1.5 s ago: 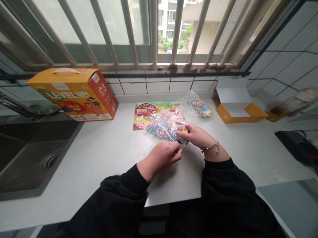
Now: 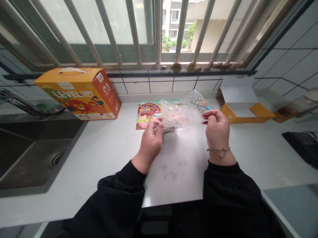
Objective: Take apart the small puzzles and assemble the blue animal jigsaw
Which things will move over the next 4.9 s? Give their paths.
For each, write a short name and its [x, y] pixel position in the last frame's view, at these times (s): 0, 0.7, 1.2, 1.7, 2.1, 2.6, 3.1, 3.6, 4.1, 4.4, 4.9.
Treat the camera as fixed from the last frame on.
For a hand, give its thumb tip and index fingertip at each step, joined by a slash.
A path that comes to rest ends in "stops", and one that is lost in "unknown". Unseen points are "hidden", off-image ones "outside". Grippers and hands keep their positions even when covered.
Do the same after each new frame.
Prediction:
clear plastic bag of puzzle pieces: [177, 117] [182, 123] [204, 110] [221, 100] stops
farm jigsaw puzzle: [158, 114] [158, 114] [158, 114] [158, 114] [160, 115] [160, 119] [152, 130] [151, 131] [152, 136] [152, 133] [151, 137]
left hand: [162, 125]/[162, 128] [161, 123]/[161, 122] [159, 129]/[158, 126] [142, 125]/[141, 122] [142, 125]/[140, 121] [139, 123]/[135, 122] [131, 126]/[129, 131] [131, 123]/[128, 125] [138, 126]/[139, 128] [135, 124]/[140, 124] [139, 126]/[142, 126]
right hand: [207, 117]/[202, 116] [190, 117]/[185, 120] unknown

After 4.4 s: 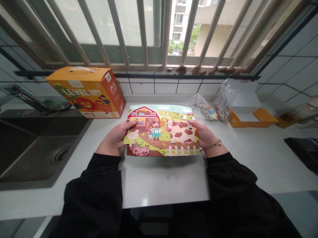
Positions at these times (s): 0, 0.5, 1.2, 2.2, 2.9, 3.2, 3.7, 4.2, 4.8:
farm jigsaw puzzle: [161, 132] [160, 136] [162, 139] [159, 139] [163, 139] stops
left hand: [140, 123]/[144, 124] [143, 125]/[146, 126] [142, 127]/[139, 125] [142, 134]/[133, 140] [145, 134]/[140, 139] [145, 133]/[140, 138] [144, 132]/[139, 135] [144, 131]/[138, 133] [147, 134]/[141, 140]
right hand: [186, 122]/[181, 120] [184, 124]/[183, 123] [181, 127]/[183, 121] [183, 160]/[178, 140] [184, 128]/[185, 130] [188, 123]/[189, 125] [191, 124]/[192, 123] [175, 141]/[180, 136] [186, 127]/[188, 128]

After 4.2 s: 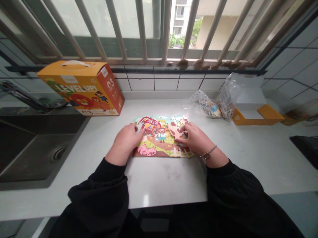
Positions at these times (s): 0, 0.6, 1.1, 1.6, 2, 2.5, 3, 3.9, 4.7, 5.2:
left hand: [144, 130]/[138, 131] [146, 132]/[140, 138] [152, 133]/[144, 138] [157, 135]/[148, 133] [162, 134]/[155, 130] [163, 146]/[165, 132] [155, 135]/[156, 128] [164, 141]/[165, 136] [154, 130]/[154, 126] [144, 128]/[139, 125]
right hand: [175, 140]/[181, 134] [187, 125]/[189, 125] [177, 135]/[182, 141] [173, 135]/[175, 130] [172, 136]/[171, 133] [177, 128]/[176, 124] [177, 129]/[179, 124] [178, 126]/[180, 122] [185, 120]/[187, 127] [180, 128]/[183, 121]

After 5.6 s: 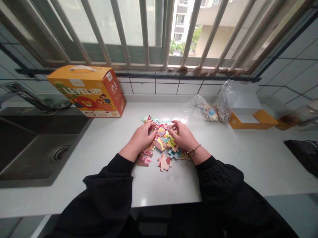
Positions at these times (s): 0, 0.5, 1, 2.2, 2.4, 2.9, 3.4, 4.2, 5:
farm jigsaw puzzle: [162, 141] [157, 148] [156, 151] [160, 150] [162, 148] [163, 150] stops
left hand: [155, 130]/[156, 127] [153, 127]/[155, 126] [153, 136]/[147, 133] [156, 148]/[154, 136] [155, 146]/[153, 137] [163, 145]/[166, 132] [161, 145]/[163, 137] [154, 125]/[151, 123] [146, 138]/[137, 136]
right hand: [169, 130]/[171, 122] [156, 135]/[158, 125] [153, 149]/[157, 134] [167, 129]/[169, 128] [174, 124]/[173, 125] [171, 130]/[171, 125] [167, 146]/[167, 132] [169, 129]/[172, 127] [176, 131]/[182, 131]

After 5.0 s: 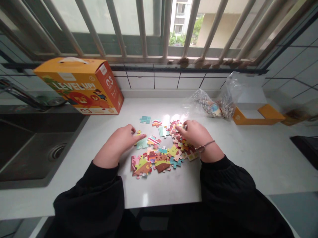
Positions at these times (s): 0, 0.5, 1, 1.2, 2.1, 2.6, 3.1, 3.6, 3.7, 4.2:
farm jigsaw puzzle: [162, 148] [163, 148] [169, 145] [171, 142] [162, 133] stops
left hand: [144, 135]/[135, 134] [151, 163]/[147, 140] [161, 150]/[157, 129] [155, 130]/[151, 118] [147, 122]/[150, 118] [150, 126]/[149, 122] [162, 144]/[157, 133] [162, 140]/[159, 137] [163, 141]/[161, 134] [164, 138]/[161, 135]
right hand: [176, 128]/[183, 128] [169, 138]/[173, 130] [173, 128]/[174, 121] [180, 143]/[181, 127] [176, 115]/[172, 114] [167, 133]/[171, 123] [167, 132]/[170, 125] [171, 126]/[176, 124] stops

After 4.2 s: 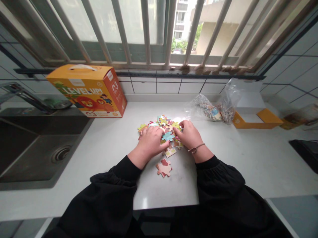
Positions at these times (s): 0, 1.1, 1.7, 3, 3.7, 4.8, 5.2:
left hand: [167, 141]/[163, 137] [157, 138]/[148, 129] [158, 135]/[157, 124] [156, 127]/[158, 123] [156, 123]/[153, 121] [159, 125]/[154, 122] [167, 133]/[163, 124]
right hand: [174, 128]/[179, 127] [166, 134]/[174, 128] [166, 132]/[169, 123] [165, 126]/[168, 124] [170, 122]/[173, 122] [163, 129]/[167, 125] [160, 136]/[161, 126]

